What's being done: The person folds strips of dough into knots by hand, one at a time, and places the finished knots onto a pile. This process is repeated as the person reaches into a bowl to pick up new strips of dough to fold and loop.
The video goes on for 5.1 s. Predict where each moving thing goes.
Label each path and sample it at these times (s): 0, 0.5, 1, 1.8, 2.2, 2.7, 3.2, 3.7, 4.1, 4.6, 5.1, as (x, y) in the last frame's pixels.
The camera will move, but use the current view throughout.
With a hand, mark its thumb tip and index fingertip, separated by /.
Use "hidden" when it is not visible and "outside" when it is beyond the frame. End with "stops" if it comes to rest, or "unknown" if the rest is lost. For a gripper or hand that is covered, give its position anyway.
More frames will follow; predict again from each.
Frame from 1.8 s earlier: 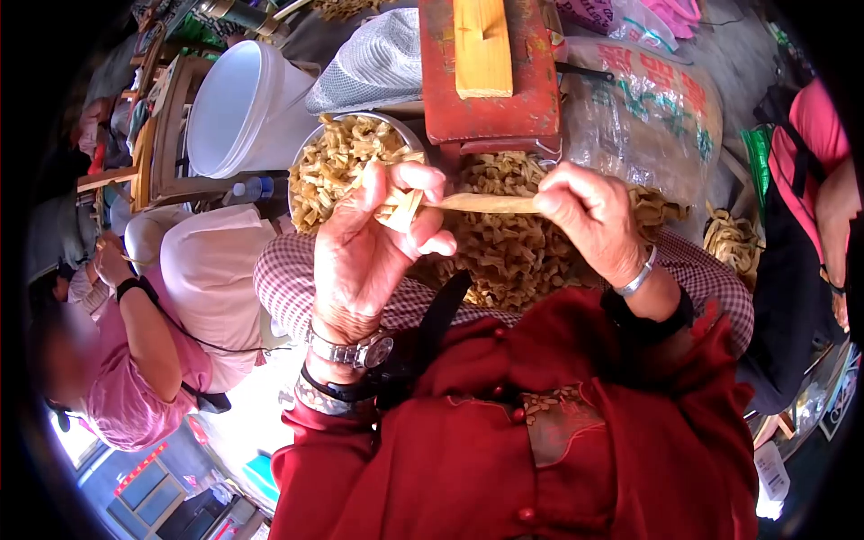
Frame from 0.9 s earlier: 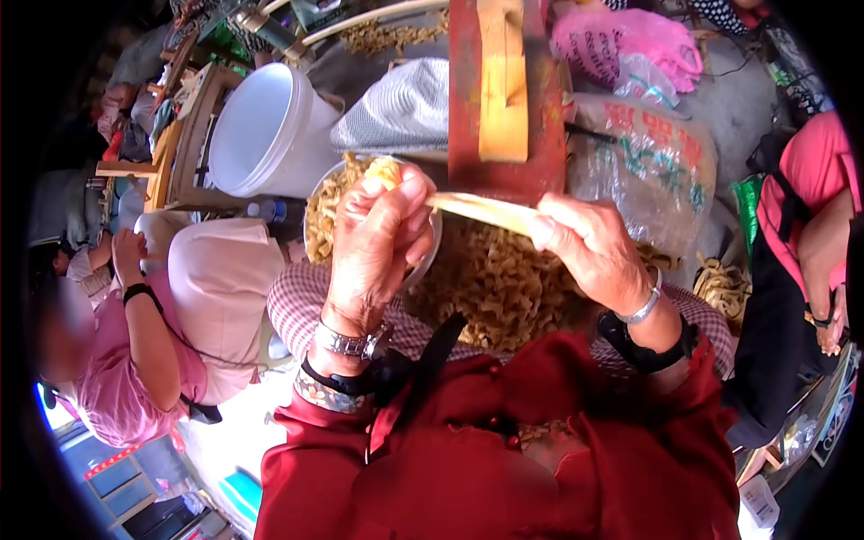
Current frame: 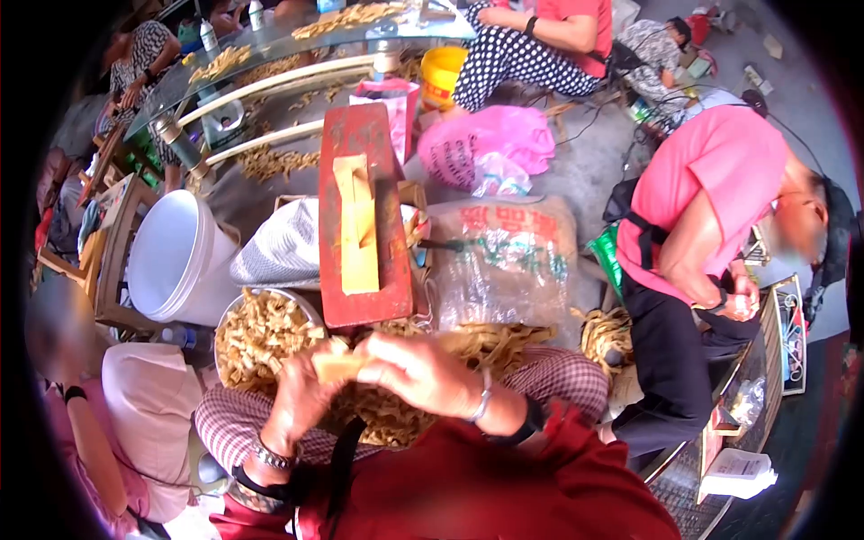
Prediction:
long pale yellow dough strip: (337, 366) (428, 398) (323, 419) (362, 454) (369, 448) (371, 440) (360, 394) (341, 390) (337, 218) (349, 362) (420, 410)
left hand: (350, 371)/(351, 357) (396, 391)/(408, 405) (325, 445)/(320, 441) (372, 461)/(374, 419) (355, 435)/(388, 439) (342, 421)/(382, 429) (335, 384)/(366, 384) (311, 376)/(313, 374) (314, 212)/(318, 221) (350, 357)/(348, 355) (395, 416)/(403, 423)
right hand: (362, 372)/(369, 361) (320, 506)/(320, 488) (325, 411)/(334, 414) (376, 444)/(374, 423) (391, 418)/(387, 392) (441, 392)/(429, 405) (387, 408)/(387, 398) (373, 397)/(390, 411) (373, 216)/(389, 227) (364, 373)/(369, 369) (323, 520)/(304, 504)

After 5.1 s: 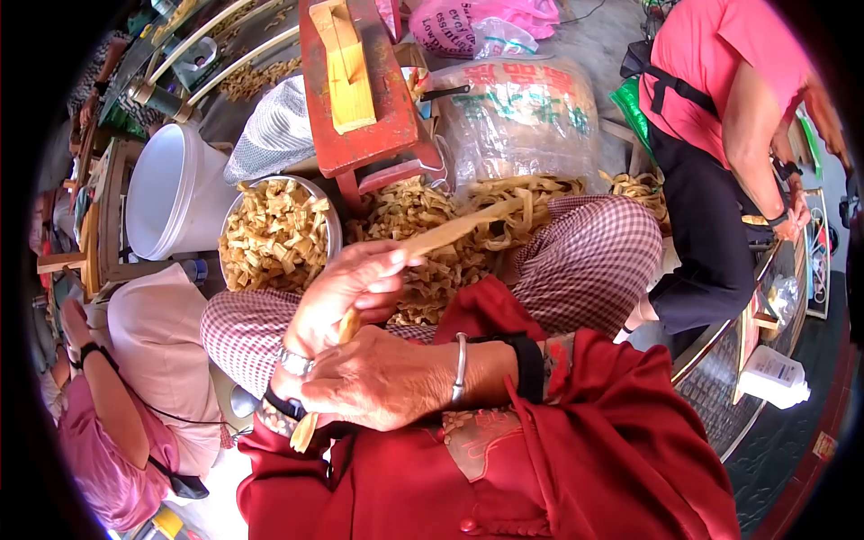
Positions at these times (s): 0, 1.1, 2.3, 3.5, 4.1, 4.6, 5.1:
long pale yellow dough strip: (432, 239) (328, 315) (366, 257) (355, 56) (382, 264) (348, 290) (344, 352)
left hand: (403, 253)/(415, 265) (295, 327)/(314, 267) (268, 238)/(324, 230) (311, 58)/(316, 67) (378, 238)/(397, 246) (324, 297)/(330, 270) (307, 320)/(309, 312)
right hand: (324, 411)/(296, 390) (347, 320)/(346, 298) (436, 249)/(448, 247) (384, 46)/(395, 53) (322, 335)/(330, 327) (345, 277)/(344, 264) (325, 327)/(335, 317)

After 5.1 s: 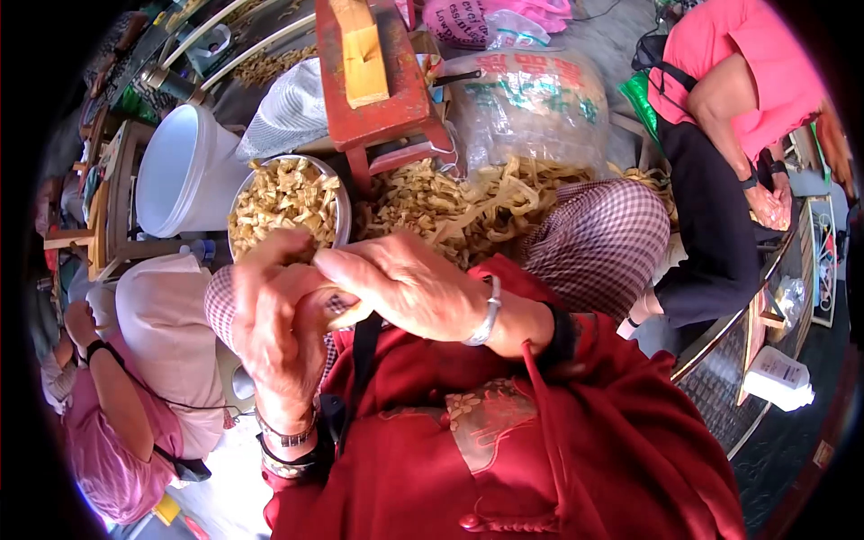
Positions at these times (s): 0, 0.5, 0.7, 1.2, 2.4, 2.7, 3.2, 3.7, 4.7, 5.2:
long pale yellow dough strip: (346, 308) (366, 278) (354, 268) (392, 260) (332, 40) (387, 46) (399, 221) (336, 266) (374, 295) (381, 291)
left hand: (311, 272)/(313, 259) (378, 283)/(370, 225) (371, 255)/(376, 215) (321, 224)/(375, 234) (289, 41)/(298, 44) (325, 47)/(327, 55) (378, 209)/(385, 225) (335, 257)/(339, 231) (382, 307)/(379, 251) (352, 254)/(396, 261)
right hand: (329, 282)/(340, 276) (377, 247)/(365, 257) (373, 235)/(363, 236) (461, 216)/(441, 221) (385, 25)/(402, 36) (411, 45)/(424, 50) (328, 282)/(339, 266) (349, 262)/(342, 248) (386, 276)/(382, 268) (418, 237)/(405, 234)

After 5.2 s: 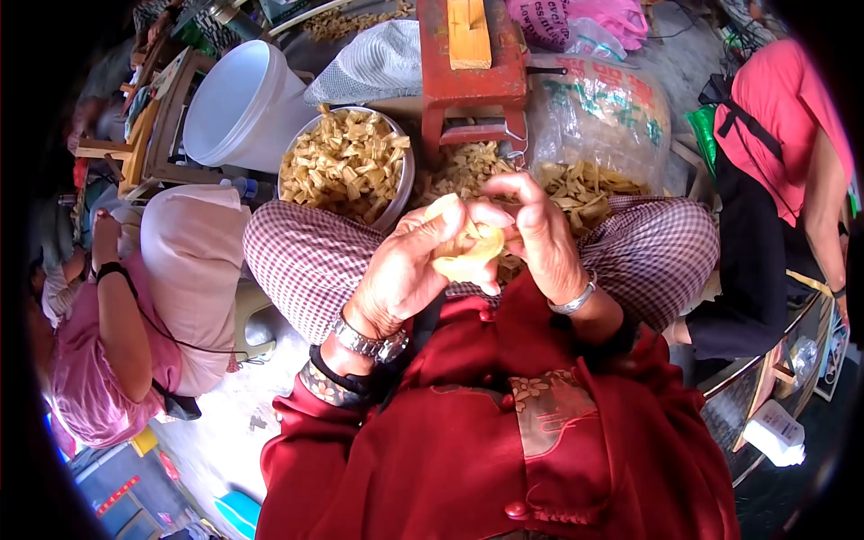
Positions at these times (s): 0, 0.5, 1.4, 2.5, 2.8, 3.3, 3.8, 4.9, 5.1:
long pale yellow dough strip: (466, 247) (476, 189) (471, 23) (409, 270) (415, 258) (471, 232) (484, 230) (483, 191) (476, 194)
left hand: (450, 200)/(490, 219) (441, 168)/(466, 181) (428, 5)/(430, 13) (465, 198)/(466, 222) (448, 188)/(459, 197) (470, 238)/(464, 227) (473, 220)/(484, 186) (459, 171)/(476, 181) (465, 178)/(464, 189)
right hand: (519, 200)/(496, 198) (520, 213)/(530, 210) (521, 25)/(534, 49) (436, 262)/(437, 249) (443, 270)/(444, 268) (474, 212)/(474, 223) (503, 209)/(493, 204) (521, 202)/(523, 205) (497, 211)/(501, 212)

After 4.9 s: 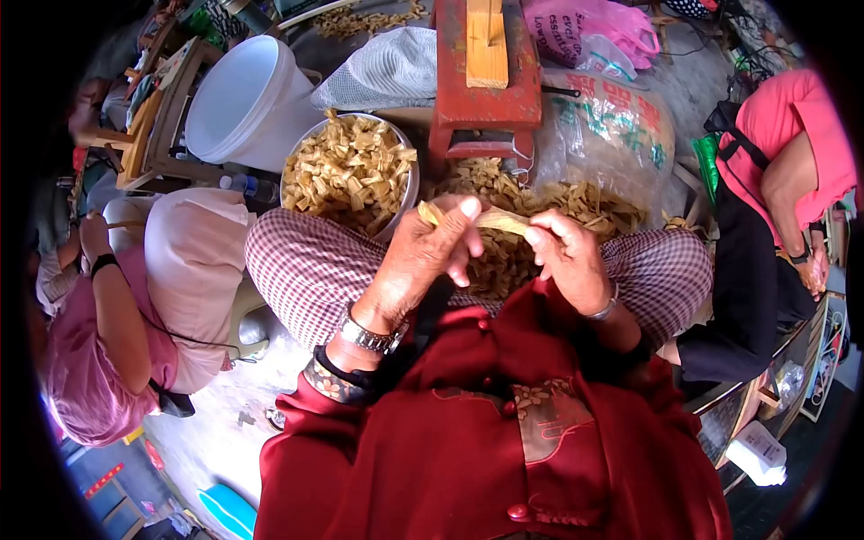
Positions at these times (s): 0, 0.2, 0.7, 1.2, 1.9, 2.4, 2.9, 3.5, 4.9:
long pale yellow dough strip: (491, 220) (485, 222) (494, 46) (542, 68) (475, 223) (474, 229) (480, 261) (497, 252) (491, 177)
left hand: (471, 202)/(486, 209) (475, 207)/(473, 217) (449, 26)/(451, 35) (460, 34)/(453, 54) (475, 185)/(485, 194) (470, 232)/(477, 223) (468, 255)/(491, 212) (478, 213)/(516, 225) (441, 154)/(454, 148)
right hand: (527, 233)/(529, 234) (504, 240)/(507, 240) (544, 58)/(560, 71) (560, 77)/(561, 90) (487, 225)/(483, 227) (482, 211)/(470, 217) (497, 257)/(487, 244) (536, 200)/(517, 197) (532, 192)/(545, 206)

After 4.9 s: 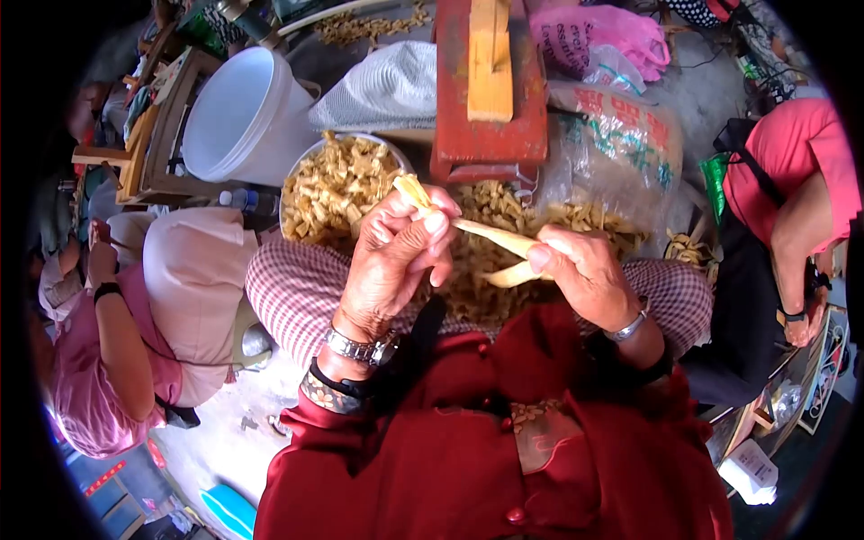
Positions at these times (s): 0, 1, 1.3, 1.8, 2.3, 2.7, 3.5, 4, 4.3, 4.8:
long pale yellow dough strip: (491, 235) (527, 126) (434, 279) (468, 260) (480, 261) (465, 304) (471, 312) (474, 266) (476, 266) (470, 300)
left hand: (439, 214)/(453, 206) (488, 128)/(473, 134) (469, 233)/(457, 224) (465, 235)/(467, 234) (466, 274)/(476, 251) (466, 277)/(465, 269) (453, 269)/(506, 282) (445, 247)/(461, 258) (457, 259)/(460, 256) (434, 282)/(434, 272)
right hand: (534, 249)/(546, 260) (553, 144)/(554, 142) (463, 284)/(474, 278) (479, 290)/(467, 296) (493, 243)/(479, 254) (475, 279)/(470, 285) (516, 281)/(504, 280) (520, 273)/(527, 277) (499, 292)/(499, 284) (512, 314)/(517, 330)

